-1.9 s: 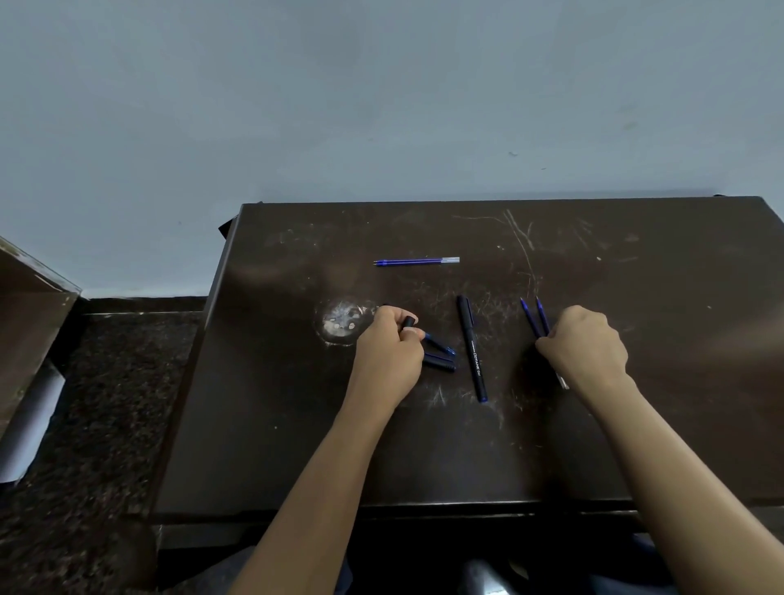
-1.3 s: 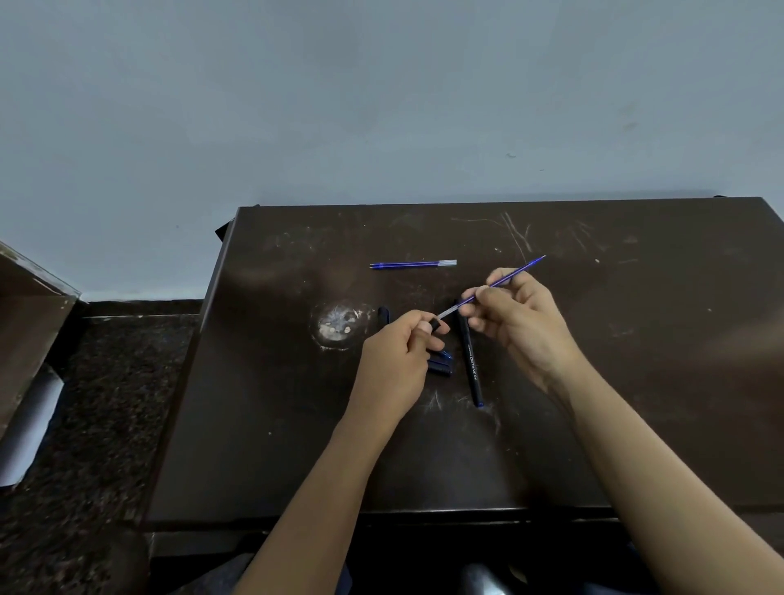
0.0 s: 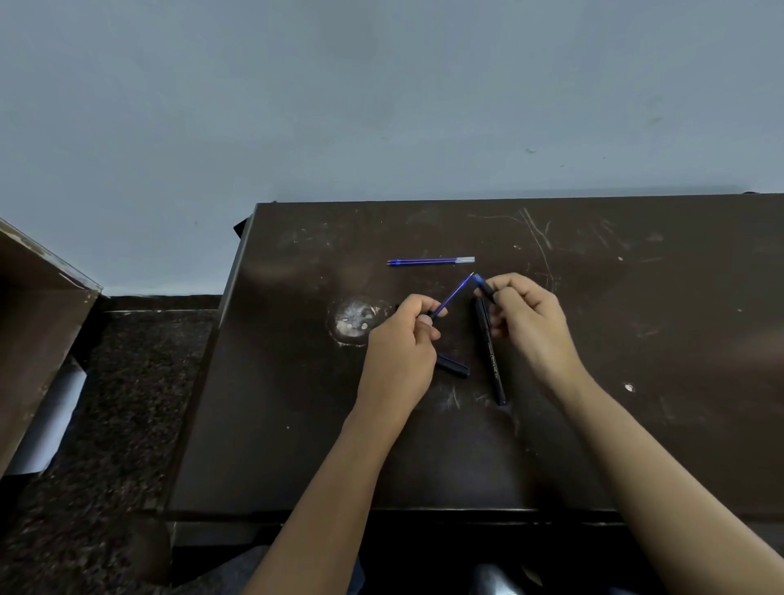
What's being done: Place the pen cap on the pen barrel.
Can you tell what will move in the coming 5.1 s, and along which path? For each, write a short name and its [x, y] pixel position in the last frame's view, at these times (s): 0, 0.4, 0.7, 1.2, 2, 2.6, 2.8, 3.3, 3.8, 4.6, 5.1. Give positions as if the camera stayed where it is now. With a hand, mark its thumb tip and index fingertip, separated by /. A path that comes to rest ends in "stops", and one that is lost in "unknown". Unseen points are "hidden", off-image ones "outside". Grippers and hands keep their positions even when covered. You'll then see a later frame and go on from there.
black pen barrel: [425, 320] [430, 329] [431, 330] [435, 340] [443, 338] [453, 332] [441, 339] [454, 333] [447, 334] [456, 330] [465, 322]
black and blue pen tip section: [485, 288] [496, 291] [496, 292] [496, 303] [470, 313] [473, 312] [470, 312] [472, 310] [472, 310] [473, 307] [482, 298]
blue ink refill: [451, 297] [457, 307] [458, 310] [458, 326] hidden hidden hidden hidden hidden hidden hidden
left hand: [418, 315]/[443, 309] [423, 322]/[447, 317] [422, 322]/[446, 318] [428, 333]/[452, 329] [446, 329]/[459, 330] [450, 328]/[462, 336] [459, 329]/[453, 324] [449, 326]/[461, 333] [465, 330]/[451, 320] [460, 326]/[461, 327] [460, 323]/[480, 337]
right hand: [501, 298]/[478, 298] [515, 290]/[490, 287] [514, 290]/[489, 285] [509, 306]/[487, 299] [467, 310]/[466, 306] [467, 306]/[472, 305] [464, 306]/[471, 305] [466, 305]/[470, 304] [466, 303]/[470, 304] [469, 302]/[468, 303] [475, 309]/[465, 295]

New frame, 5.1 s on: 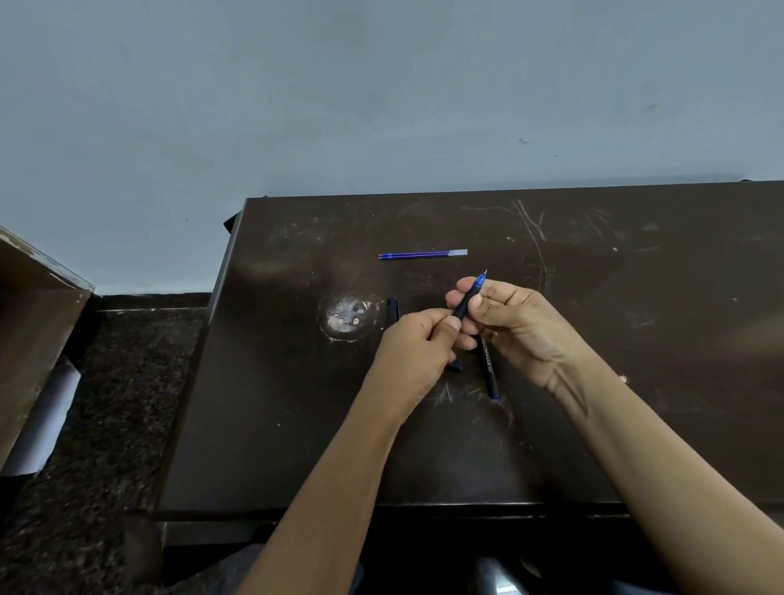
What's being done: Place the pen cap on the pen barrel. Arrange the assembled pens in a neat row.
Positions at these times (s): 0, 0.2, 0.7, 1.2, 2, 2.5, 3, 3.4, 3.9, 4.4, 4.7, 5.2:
black pen barrel: [456, 315] [446, 312] [419, 309] [413, 309] [429, 319] [440, 323] [455, 339] [464, 341] [471, 343] stops
black pen barrel: [392, 312] [392, 312] [392, 312] [392, 312] [392, 312] [392, 312] [392, 312] [392, 312] [392, 312] [392, 312] [405, 311] [448, 317]
black capped pen: [485, 357] [485, 357] [485, 357] [485, 357] [485, 357] [485, 357] [485, 357] [492, 333] [488, 337] [485, 341] [484, 342] [483, 348]
black pen cap with blue clip: [454, 366] [454, 366] [437, 359] [476, 298] [455, 310] [458, 317] [451, 303] [456, 304] stops
black pen cap with blue clip: [392, 309] [392, 309] [392, 309] [392, 309] [392, 309] [392, 309] [392, 309] [392, 309] [392, 309] [392, 309] [396, 310] [471, 301]
black and blue pen tip section: [473, 291] [462, 290] [439, 292] [433, 296] hidden hidden hidden hidden hidden hidden hidden hidden
left hand: [451, 316]/[472, 330] [439, 315]/[450, 316] [412, 311]/[422, 305] [402, 309]/[414, 299] [428, 317]/[434, 307] [439, 322]/[442, 302] [453, 324]/[444, 330] [463, 324]/[447, 323] [463, 333]/[454, 322] [456, 325]/[450, 319] [423, 333]/[387, 317] [455, 319]/[460, 331]
right hand: [466, 302]/[456, 288] [455, 306]/[446, 294] [448, 351]/[438, 344] [484, 305]/[474, 295] [470, 310]/[454, 299] [468, 310]/[457, 313] [484, 325]/[487, 304] [478, 340]/[481, 321] [476, 338]/[478, 319] [476, 333]/[481, 316] [482, 319]/[482, 312] [463, 301]/[464, 302]

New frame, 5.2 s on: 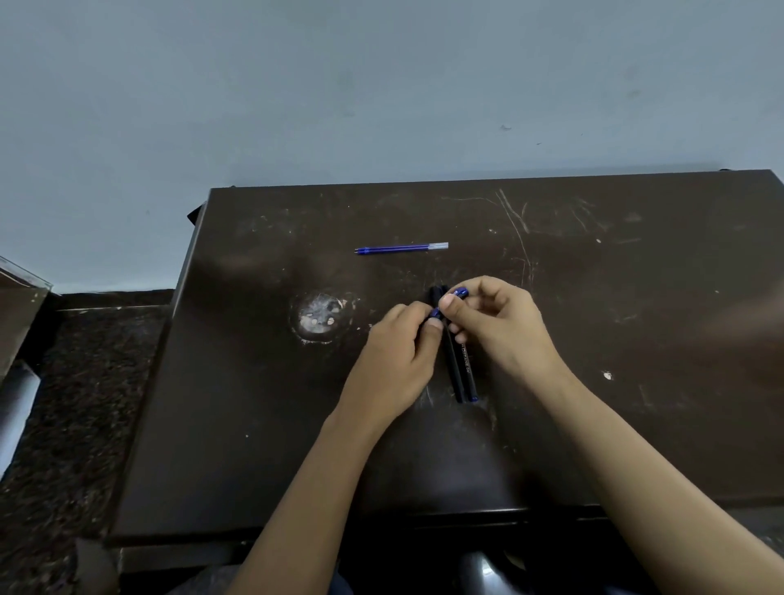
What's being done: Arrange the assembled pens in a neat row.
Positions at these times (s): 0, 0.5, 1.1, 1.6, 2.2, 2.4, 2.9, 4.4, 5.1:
black pen barrel: [424, 323] [418, 328] [414, 327] [377, 301] [423, 317] [432, 321] [440, 305] [434, 319] [419, 329]
black pen cap with blue clip: [451, 299] [450, 303] [447, 303] [421, 361] [426, 377] stops
black and blue pen tip section: hidden hidden hidden [382, 276] [447, 292] [455, 296] [451, 280] [452, 297] [547, 265]
left hand: [435, 319]/[440, 332] [445, 315]/[440, 324] [432, 311]/[411, 352] [376, 296]/[389, 299] [427, 313]/[427, 318] [434, 314]/[434, 330] [429, 299]/[444, 338] [431, 311]/[446, 317] [414, 316]/[438, 325]
right hand: [443, 300]/[444, 300] [439, 299]/[437, 302] [445, 296]/[440, 293] [410, 364]/[419, 355] [427, 302]/[428, 314] [434, 294]/[433, 310] [437, 288]/[424, 276] [443, 300]/[439, 276] [537, 267]/[549, 249]

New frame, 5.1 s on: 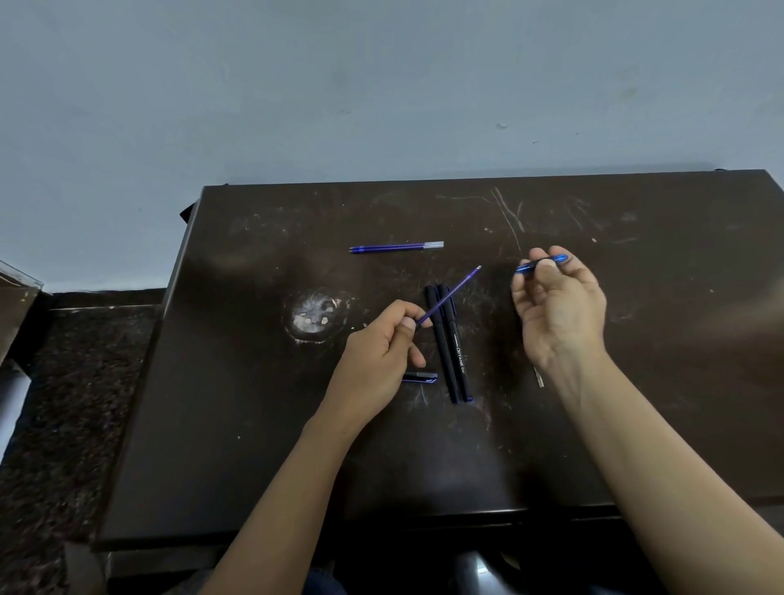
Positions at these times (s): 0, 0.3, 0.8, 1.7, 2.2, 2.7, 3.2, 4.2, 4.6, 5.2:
black pen barrel: [410, 326] [377, 309] [406, 312] [392, 307] [388, 306] [382, 305] [392, 311] [380, 294] [382, 295] [397, 308]
black and blue pen tip section: [541, 264] [415, 329] [417, 366] [417, 366] [417, 366] [417, 366] [417, 366] [407, 365] [401, 355] [463, 260]
blue ink refill: [539, 375] [539, 375] [539, 375] hidden hidden hidden [507, 330] [390, 270] [395, 272] [415, 286]
blue ink refill: [447, 296] [399, 269] [438, 274] [386, 270] [385, 251] [393, 250] stops
left hand: [408, 315]/[432, 323] [371, 300]/[393, 302] [406, 306]/[428, 306] [387, 300]/[409, 303] [384, 300]/[406, 301] [379, 297]/[401, 298] [387, 302]/[405, 316] [371, 285]/[394, 286] [375, 289]/[392, 282] [394, 295]/[414, 292]
right hand: [532, 266]/[544, 248] [425, 332]/[408, 309] [420, 310]/[415, 301] [404, 265]/[401, 260] [405, 246]/[395, 238] [458, 231]/[456, 220] [509, 318]/[519, 329] [413, 347]/[403, 340] [410, 343]/[405, 336] [463, 257]/[469, 249]

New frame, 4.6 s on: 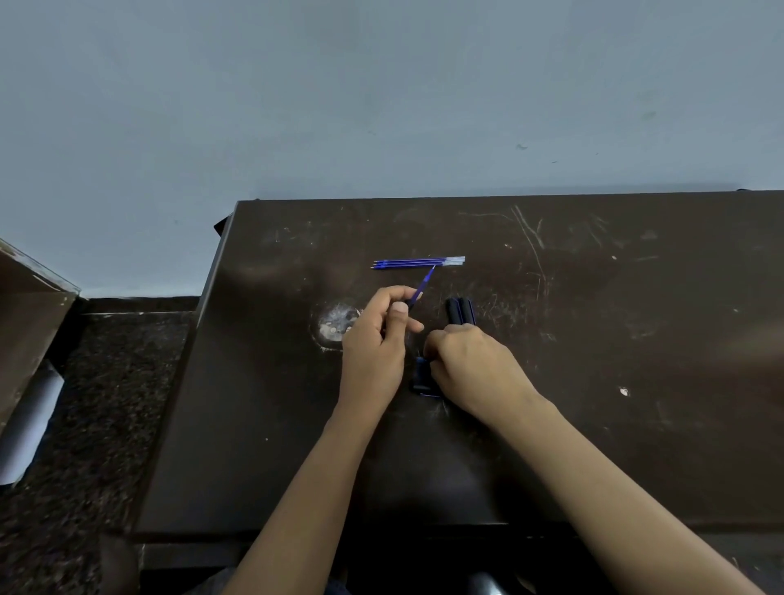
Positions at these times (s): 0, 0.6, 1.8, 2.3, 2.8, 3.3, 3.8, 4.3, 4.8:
black pen barrel: [407, 307] [421, 320] [418, 333] [418, 335] [422, 338] [418, 335] [421, 333] [421, 335] [433, 328]
black and blue pen tip section: [424, 366] [486, 275] [472, 285] [477, 293] [458, 306] stops
blue ink refill: [423, 285] [442, 299] [443, 311] [448, 317] hidden hidden hidden hidden hidden
left hand: [400, 301]/[416, 295] [418, 307]/[438, 305] [424, 315]/[442, 323] [429, 317]/[447, 330] [440, 330]/[447, 329] [434, 318]/[439, 331] [424, 311]/[441, 335] [451, 326]/[438, 323] [434, 314]/[453, 335]
right hand: [431, 354]/[426, 347] [485, 272]/[491, 264] [470, 283]/[471, 273] [477, 294]/[473, 283] [455, 308]/[452, 299] [445, 311]/[445, 309] stops

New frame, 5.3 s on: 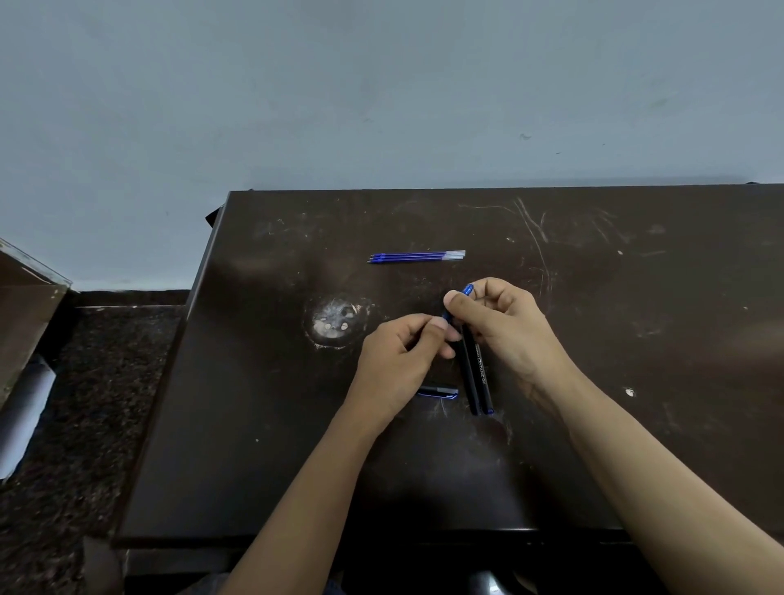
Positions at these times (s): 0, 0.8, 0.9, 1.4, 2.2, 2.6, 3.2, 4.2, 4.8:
black pen barrel: [425, 334] [445, 322] [449, 322] [449, 318] [388, 295] [404, 297] [440, 315] [441, 329] [425, 331]
black pen cap with blue clip: [439, 393] [439, 393] [439, 393] [439, 393] [422, 389] [453, 303] [505, 273] [485, 292] [456, 303]
black and blue pen tip section: [461, 299] [465, 298] [469, 301] [463, 296] [394, 265] [414, 270] [458, 293] hidden hidden
left hand: [440, 315]/[462, 334] [444, 312]/[467, 347] [445, 313]/[468, 348] [452, 319]/[458, 350] [391, 294]/[407, 288] [402, 297]/[431, 295] [437, 314]/[465, 317] [444, 322]/[467, 326] [432, 332]/[426, 337]
right hand: [446, 292]/[459, 309] [458, 303]/[443, 293] [456, 297]/[441, 295] [458, 300]/[440, 287] [425, 393]/[424, 356] [449, 315]/[451, 306] [497, 271]/[496, 243] [473, 301]/[471, 280] [445, 311]/[445, 302]

